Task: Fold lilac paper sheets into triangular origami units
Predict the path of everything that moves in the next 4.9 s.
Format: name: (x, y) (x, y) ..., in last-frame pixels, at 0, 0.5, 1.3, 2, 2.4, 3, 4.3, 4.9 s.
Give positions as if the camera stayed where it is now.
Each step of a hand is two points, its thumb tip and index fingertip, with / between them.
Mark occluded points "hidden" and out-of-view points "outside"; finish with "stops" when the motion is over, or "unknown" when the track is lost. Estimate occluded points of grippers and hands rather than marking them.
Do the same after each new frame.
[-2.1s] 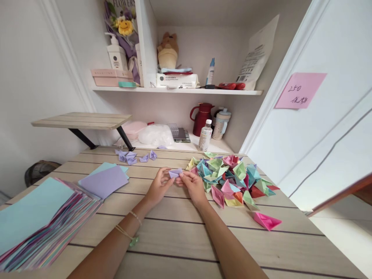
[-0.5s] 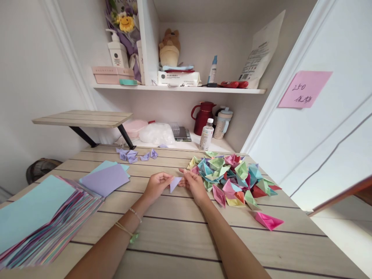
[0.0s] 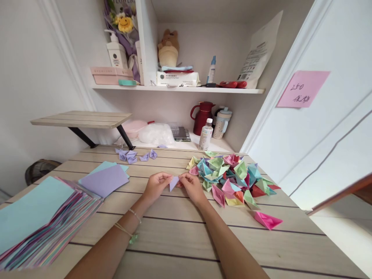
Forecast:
right hand: (179, 177)/(178, 181) (179, 177)/(178, 181) (178, 179)/(176, 174) (178, 182)/(176, 175) (177, 182)/(175, 178) (179, 183)/(171, 176) (174, 181)/(175, 177) (178, 181)/(174, 180)

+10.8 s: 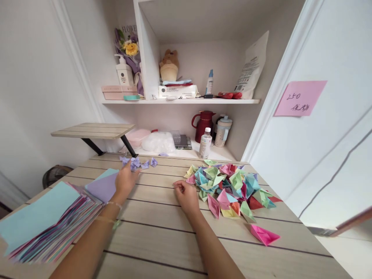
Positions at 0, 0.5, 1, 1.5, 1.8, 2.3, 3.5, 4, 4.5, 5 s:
lilac paper sheet: (103, 188) (102, 186) (139, 162) (168, 185) (163, 192) (152, 182) (168, 184) stops
left hand: (140, 169)/(134, 162) (123, 185)/(123, 189) (136, 169)/(135, 167) (153, 191)/(158, 180) (157, 196)/(160, 184) (155, 184)/(156, 182) (168, 194)/(168, 189) (168, 195)/(169, 191) stops
right hand: (178, 188)/(174, 185) (178, 189)/(174, 186) (173, 187)/(173, 180) (184, 181)/(188, 172) (181, 184)/(176, 181) (173, 194)/(172, 181) (175, 185)/(181, 177) stops

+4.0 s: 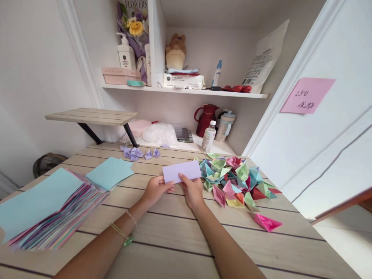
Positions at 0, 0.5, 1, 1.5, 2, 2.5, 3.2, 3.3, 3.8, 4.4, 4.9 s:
lilac paper sheet: (181, 172) (181, 172) (182, 172) (182, 172) (182, 172) (180, 170) (173, 167) (172, 167) (169, 165) (167, 167) (145, 160)
left hand: (175, 184)/(174, 181) (175, 184)/(174, 182) (174, 184)/(174, 183) (174, 183)/(174, 183) (174, 183)/(173, 183) (173, 182)/(173, 181) (166, 177)/(164, 179) (164, 176)/(162, 178) (168, 178)/(166, 177) (146, 166)/(144, 165) (155, 169)/(154, 170)
right hand: (182, 175)/(187, 168) (182, 175)/(187, 168) (182, 174)/(187, 168) (182, 175)/(187, 169) (182, 175)/(187, 168) (175, 180)/(179, 172) (188, 173)/(194, 169) (188, 173)/(193, 169) (174, 183)/(176, 181) (174, 182)/(177, 183) (177, 180)/(178, 178)

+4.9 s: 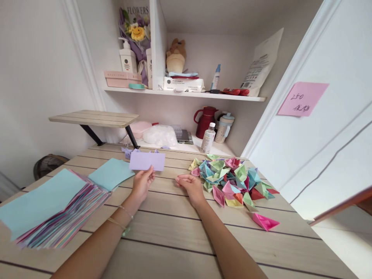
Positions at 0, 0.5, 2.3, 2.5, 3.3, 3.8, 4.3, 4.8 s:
lilac paper sheet: (147, 161) (168, 168) (172, 177) (166, 177) (171, 183) stops
left hand: (156, 170)/(155, 171) (167, 176)/(166, 175) (163, 175)/(164, 175) (165, 178)/(167, 175) (162, 174)/(168, 174) (169, 181)/(169, 180) stops
right hand: (177, 180)/(178, 178) (178, 177)/(177, 178) (184, 175)/(181, 172) (185, 174)/(175, 175) (179, 180)/(182, 187) (176, 184)/(179, 178) (178, 181)/(177, 181) (178, 181)/(178, 181)

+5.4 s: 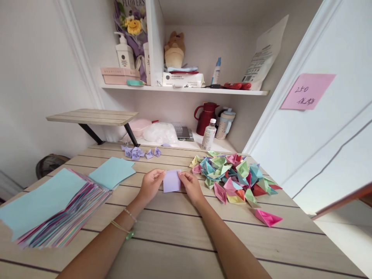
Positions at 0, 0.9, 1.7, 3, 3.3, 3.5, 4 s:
lilac paper sheet: (171, 181) (178, 186) (172, 186) (172, 179) (173, 185) (168, 174) (170, 168)
left hand: (167, 174)/(168, 173) (169, 183)/(171, 181) (169, 178)/(170, 176) (165, 174)/(168, 175) (169, 181)/(169, 178) (165, 174)/(164, 177) (170, 178)/(171, 179)
right hand: (180, 174)/(179, 181) (181, 175)/(180, 182) (177, 178)/(176, 170) (185, 172)/(179, 166) (187, 171)/(183, 163) (173, 187)/(180, 162) (176, 180)/(175, 178)

